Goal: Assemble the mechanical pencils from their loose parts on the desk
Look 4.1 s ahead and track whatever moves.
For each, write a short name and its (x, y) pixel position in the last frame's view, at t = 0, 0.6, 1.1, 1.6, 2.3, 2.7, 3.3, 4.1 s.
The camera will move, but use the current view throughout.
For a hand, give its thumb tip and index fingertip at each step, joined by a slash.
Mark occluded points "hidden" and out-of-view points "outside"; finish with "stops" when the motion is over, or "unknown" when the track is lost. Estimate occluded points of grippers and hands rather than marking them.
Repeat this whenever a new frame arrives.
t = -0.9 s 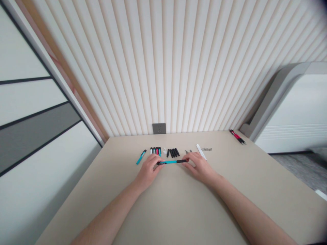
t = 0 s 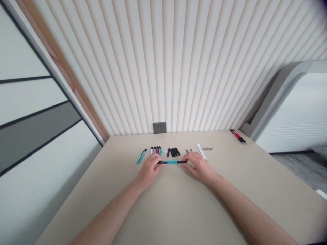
turquoise mechanical pencil with black grip: (172, 162) (172, 163) (173, 160) (172, 160) (171, 161) (171, 161) (175, 158) (176, 154)
left hand: (164, 164)/(165, 163) (165, 165)/(166, 164) (164, 163)/(165, 161) (163, 163)/(163, 161) (160, 159)/(159, 155) (160, 159)/(160, 155) (161, 161)/(164, 154) (160, 161)/(164, 152)
right hand: (184, 165)/(183, 162) (184, 163)/(183, 164) (186, 158)/(185, 160) (185, 161)/(183, 160) (183, 169)/(180, 167) (182, 169)/(179, 168) (185, 163)/(181, 162) (188, 158)/(184, 156)

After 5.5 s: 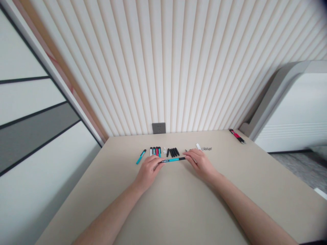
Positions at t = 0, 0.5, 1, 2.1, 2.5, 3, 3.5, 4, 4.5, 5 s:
right hand: (187, 157)/(183, 155) (205, 149)/(204, 148) (206, 147)/(204, 149) (189, 153)/(189, 157) (188, 156)/(187, 155) (189, 154)/(190, 164) (188, 155)/(190, 164) (187, 160)/(186, 165) (188, 158)/(185, 158) (190, 157)/(190, 164)

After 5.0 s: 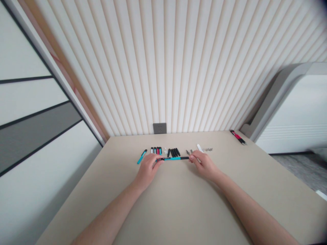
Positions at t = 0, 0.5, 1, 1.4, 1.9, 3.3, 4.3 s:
turquoise mechanical pencil with black grip: (174, 159) (173, 158) (173, 160) (173, 160) (170, 162) (168, 166) (230, 138)
left hand: (162, 161)/(163, 160) (160, 160)/(161, 158) (160, 161)/(162, 161) (161, 162)/(163, 161) (160, 159)/(160, 153) (170, 169)/(165, 150) (167, 172)/(172, 172)
right hand: (191, 157)/(191, 164) (189, 159)/(187, 159) (189, 160)/(191, 168) (188, 160)/(187, 166) (180, 172)/(180, 175) (168, 181)/(172, 185) (233, 142)/(233, 145)

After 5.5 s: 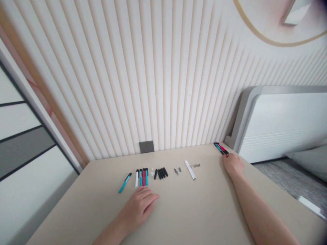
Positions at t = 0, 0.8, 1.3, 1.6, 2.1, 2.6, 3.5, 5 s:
left hand: (154, 200)/(160, 201) (142, 188)/(147, 184) (140, 189)/(145, 183) (141, 193)/(145, 189) (126, 185)/(130, 183) (123, 186)/(127, 179) (134, 186)/(144, 172) (138, 186)/(146, 174)
right hand: (226, 155)/(227, 158) (222, 155)/(222, 155) (180, 168)/(179, 168) (170, 186)/(167, 187) (175, 182)/(172, 183) (175, 181)/(173, 181) (162, 183)/(157, 179) (153, 181)/(152, 181)

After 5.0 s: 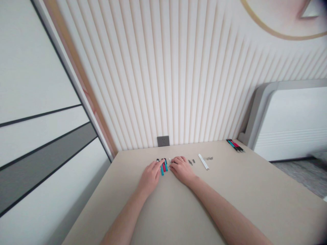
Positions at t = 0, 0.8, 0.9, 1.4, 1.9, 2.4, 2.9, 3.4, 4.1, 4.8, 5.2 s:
turquoise pencil barrel with black clip: hidden (159, 166) (160, 165) (168, 167) (176, 171) (175, 170) (175, 173) (176, 174) (177, 172) (177, 173) (174, 172)
left hand: (159, 169)/(165, 160) (161, 168)/(162, 163) (160, 167)/(159, 162) (167, 169)/(161, 167) (175, 175)/(180, 171) (173, 175)/(176, 171) (174, 177)/(176, 174) (176, 178)/(178, 176) (174, 177)/(177, 173) (173, 177)/(177, 174) (170, 175)/(174, 172)
right hand: (171, 168)/(170, 168) (170, 167)/(170, 169) (170, 167)/(170, 168) (176, 169)/(172, 167) (184, 170)/(178, 167) (185, 169)/(182, 168) (184, 174)/(179, 169) (183, 176)/(178, 171) (203, 162)/(203, 163) (205, 163)/(206, 166) (205, 162)/(206, 167)

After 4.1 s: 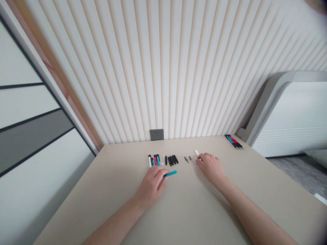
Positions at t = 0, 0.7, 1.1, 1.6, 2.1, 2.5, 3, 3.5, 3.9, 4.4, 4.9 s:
turquoise pencil barrel with black clip: (170, 174) (170, 175) (167, 173) (164, 169) (165, 169) (168, 175) (165, 170) (166, 172) stops
thin white lead tube: hidden (197, 157) (195, 157) (180, 161) (176, 167) (176, 174) (176, 169) (176, 170) stops
left hand: (166, 178)/(170, 174) (166, 178)/(170, 175) (162, 176)/(167, 172) (160, 173)/(164, 169) (161, 174)/(165, 170) (165, 178)/(169, 175) (161, 174)/(166, 171) (161, 175)/(166, 172) (161, 174)/(165, 168) (163, 176)/(164, 174) (162, 176)/(164, 174)
right hand: (199, 159)/(199, 160) (201, 160)/(202, 164) (201, 160)/(202, 165) (188, 162)/(183, 161) (185, 166)/(180, 165) (179, 175)/(174, 173) (181, 170)/(180, 170) (182, 172)/(179, 173) (181, 171)/(178, 172) (181, 173)/(179, 174) (181, 173)/(184, 178)

